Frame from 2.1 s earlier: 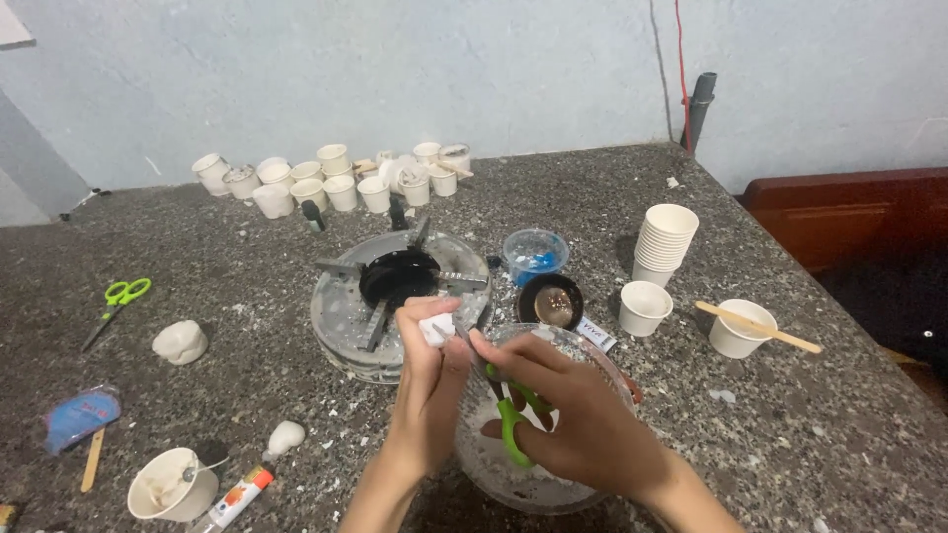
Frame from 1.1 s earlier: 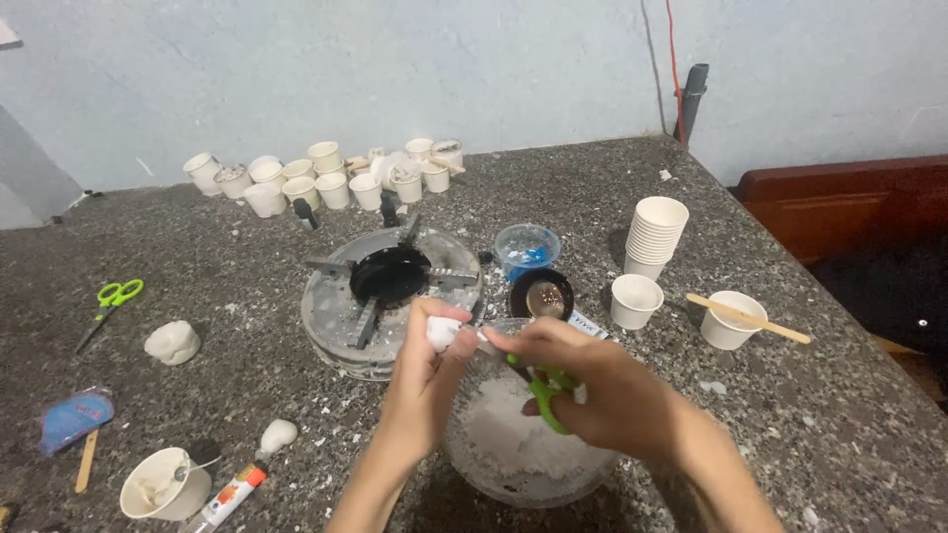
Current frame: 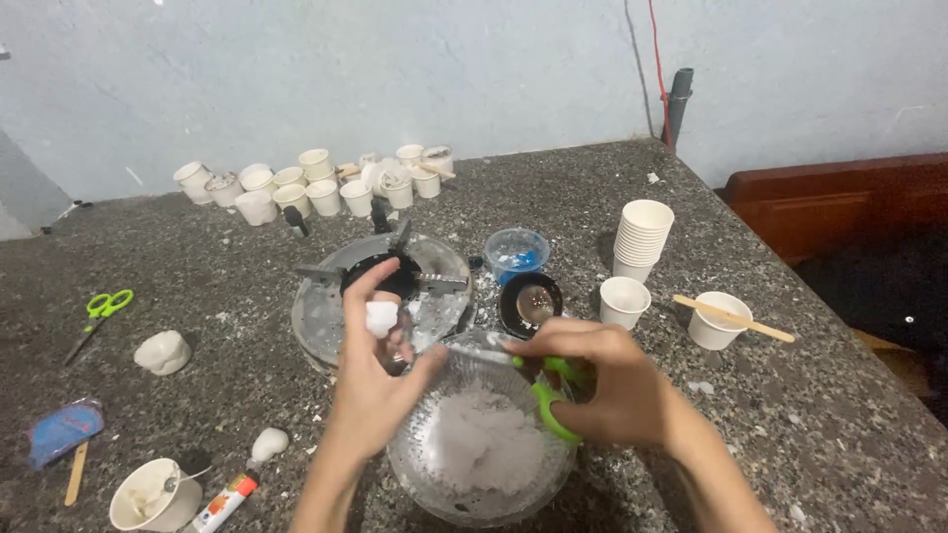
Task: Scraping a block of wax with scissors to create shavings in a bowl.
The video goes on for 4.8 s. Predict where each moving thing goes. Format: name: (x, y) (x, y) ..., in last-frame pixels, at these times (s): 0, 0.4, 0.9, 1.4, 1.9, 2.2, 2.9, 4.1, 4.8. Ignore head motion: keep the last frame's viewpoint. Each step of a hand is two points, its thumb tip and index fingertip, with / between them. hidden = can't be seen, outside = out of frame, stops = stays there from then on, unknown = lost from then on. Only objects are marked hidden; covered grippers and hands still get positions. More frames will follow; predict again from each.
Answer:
green-handled scissors: (533, 373) (507, 375) (494, 378) stops
small white wax block: (381, 317) (422, 329) (429, 333) (429, 338) (421, 338) (421, 339) (425, 340) (419, 347) (428, 339)
left hand: (443, 346)/(393, 264) (457, 361)/(438, 289) (459, 348)/(455, 310) (458, 346)/(451, 326) (452, 337)/(444, 327) (452, 337)/(443, 333) (457, 350)/(447, 323) (456, 343)/(440, 343) (452, 351)/(452, 333)
right hand: (549, 402)/(503, 351) (519, 406)/(480, 345) (504, 408)/(471, 350) (505, 415)/(465, 346) (499, 413)/(462, 343) (507, 407)/(465, 342) (501, 429)/(470, 351) (503, 417)/(469, 356) (504, 419)/(472, 349)

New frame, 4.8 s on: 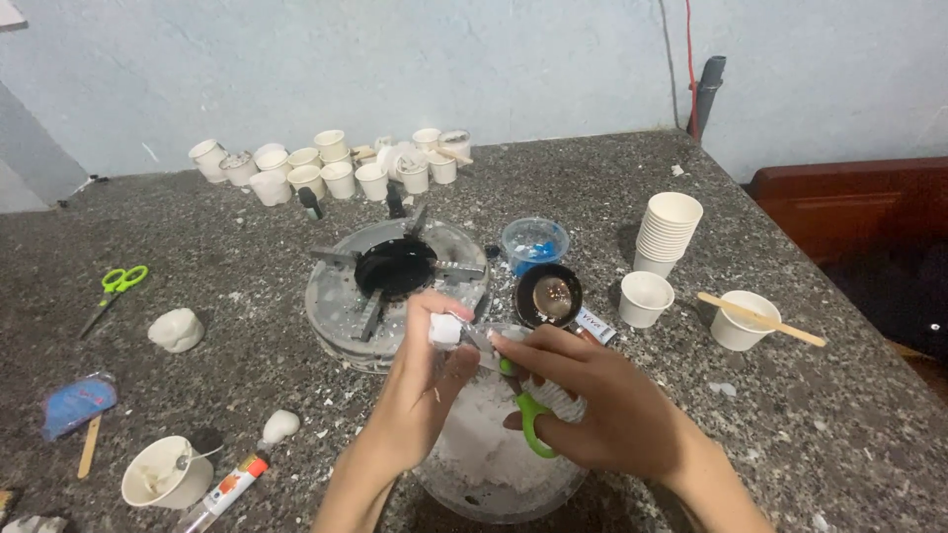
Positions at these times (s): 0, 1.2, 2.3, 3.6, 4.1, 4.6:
green-handled scissors: (512, 379) (513, 379) (514, 382) (505, 372) (510, 354) (505, 373)
small white wax block: (444, 329) (441, 337) (441, 334) (430, 338) (426, 335) (431, 329)
right hand: (520, 414)/(489, 341) (527, 405)/(486, 342) (519, 421)/(486, 344) (515, 395)/(493, 342) (536, 377)/(500, 332) (513, 405)/(496, 353)

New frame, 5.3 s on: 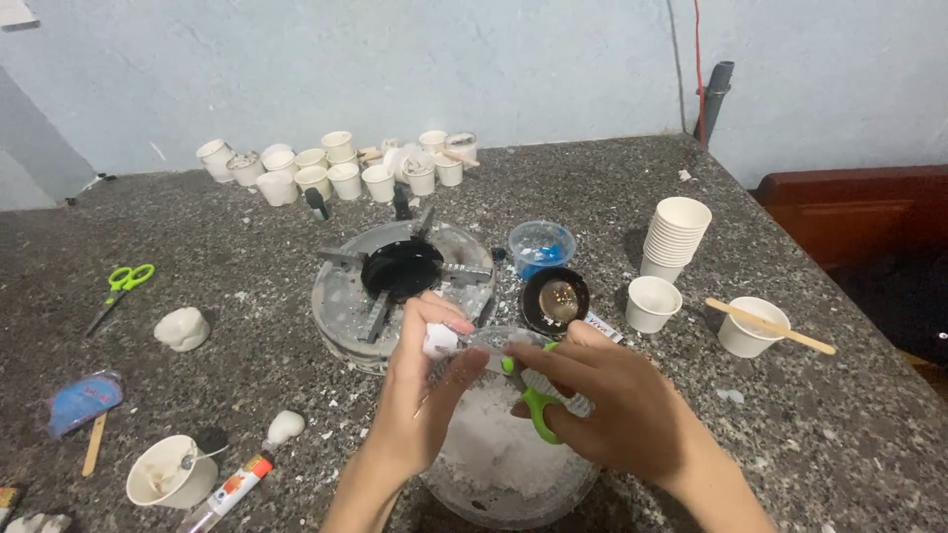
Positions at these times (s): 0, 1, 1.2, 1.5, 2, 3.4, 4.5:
green-handled scissors: (518, 375) (519, 373) (520, 373) (523, 370) (548, 357) (528, 369) (531, 367)
small white wax block: (440, 339) (445, 336) (443, 335) (449, 335) (478, 322) (457, 334) (458, 333)
left hand: (480, 346)/(468, 334) (469, 345)/(474, 333) (474, 346)/(473, 332) (478, 344)/(476, 329) (460, 342)/(486, 302) (479, 335)/(487, 336) (498, 347)/(488, 326)
right hand: (539, 402)/(509, 349) (533, 403)/(505, 345) (539, 400)/(508, 345) (536, 401)/(512, 345) (549, 391)/(534, 330) (545, 396)/(512, 342) (550, 389)/(514, 334)

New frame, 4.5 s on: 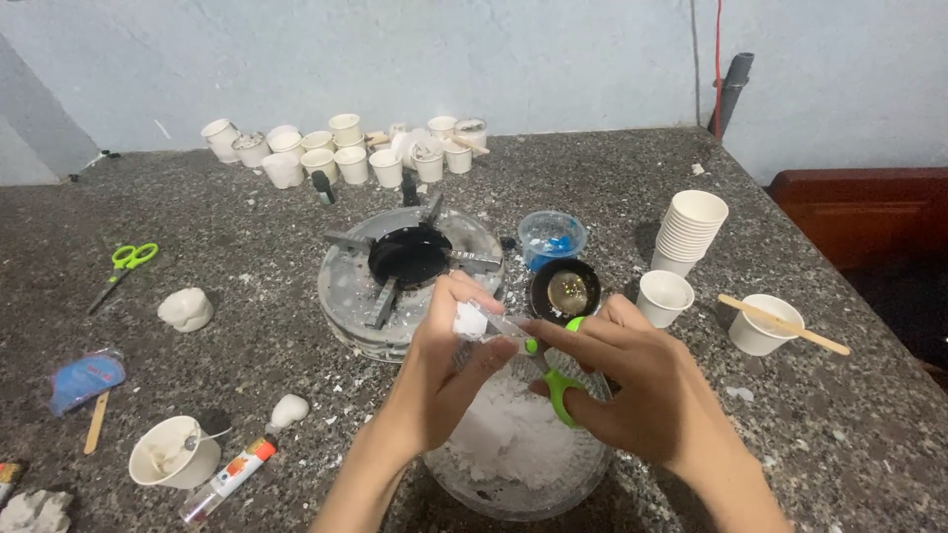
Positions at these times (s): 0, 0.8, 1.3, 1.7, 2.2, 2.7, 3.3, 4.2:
green-handled scissors: (541, 357) (540, 355) (533, 355) (538, 351) (533, 334) (543, 333) (536, 347) (543, 345)
left hand: (511, 335)/(499, 314) (506, 329)/(496, 319) (496, 320)/(486, 329) (499, 329)/(494, 322) (495, 317)/(487, 317) (532, 362)/(501, 316) (514, 338)/(505, 305) (514, 335)/(501, 317)
right hand: (560, 380)/(525, 323) (553, 376)/(525, 323) (559, 380)/(523, 332) (569, 379)/(524, 319) (567, 358)/(554, 315) (576, 359)/(556, 311) (559, 386)/(541, 313) (576, 375)/(545, 310)

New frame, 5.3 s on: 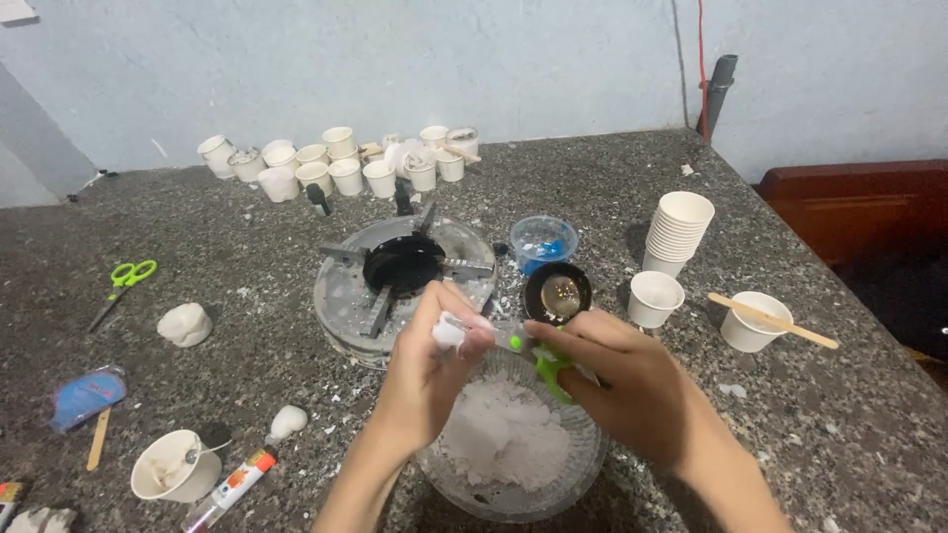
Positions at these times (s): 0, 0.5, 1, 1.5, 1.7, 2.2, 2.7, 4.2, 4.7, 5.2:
left hand: (487, 326)/(483, 334) (519, 361)/(493, 302) (501, 355)/(495, 287) (492, 336)/(480, 324) (495, 339)/(477, 325) (504, 351)/(480, 333) (510, 357)/(486, 335) (502, 343)/(493, 322) (503, 343)/(490, 340) (505, 345)/(492, 334)
right hand: (554, 370)/(528, 322) (576, 351)/(545, 315) (552, 384)/(531, 319) (549, 385)/(525, 320) (544, 384)/(524, 322) (562, 381)/(530, 331) (559, 380)/(532, 334) (560, 384)/(531, 326) (549, 381)/(524, 338) (562, 382)/(526, 325)

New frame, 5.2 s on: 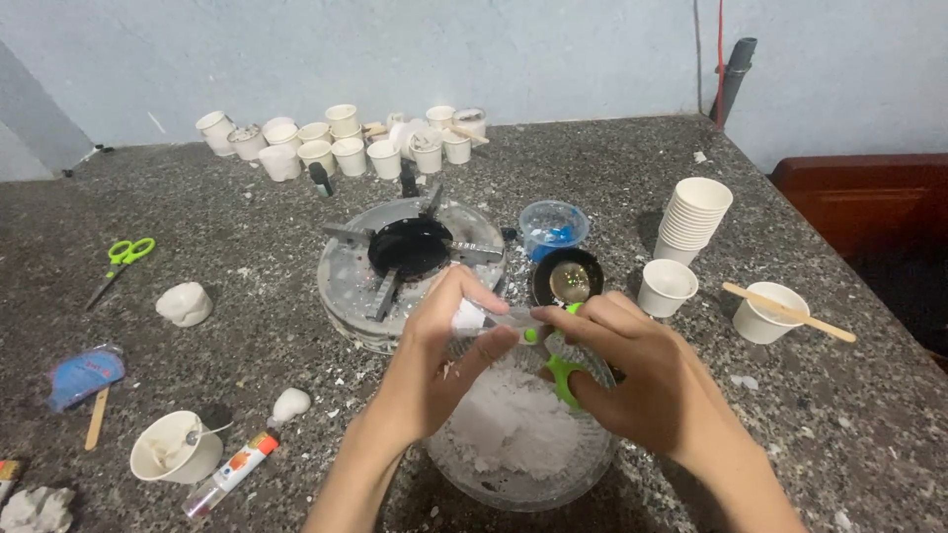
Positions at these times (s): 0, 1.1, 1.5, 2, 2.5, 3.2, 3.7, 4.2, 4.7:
left hand: (517, 330)/(503, 318) (511, 337)/(495, 330) (537, 350)/(506, 303) (511, 346)/(506, 286) (521, 341)/(505, 281) (528, 339)/(505, 288) (525, 338)/(502, 287) (524, 327)/(506, 311) (523, 324)/(508, 312)
right hand: (573, 370)/(537, 310) (551, 370)/(530, 330) (580, 369)/(543, 306) (578, 373)/(545, 301) (570, 380)/(536, 305) (554, 379)/(541, 302) (553, 382)/(538, 298) (577, 369)/(539, 314) (587, 359)/(549, 312)

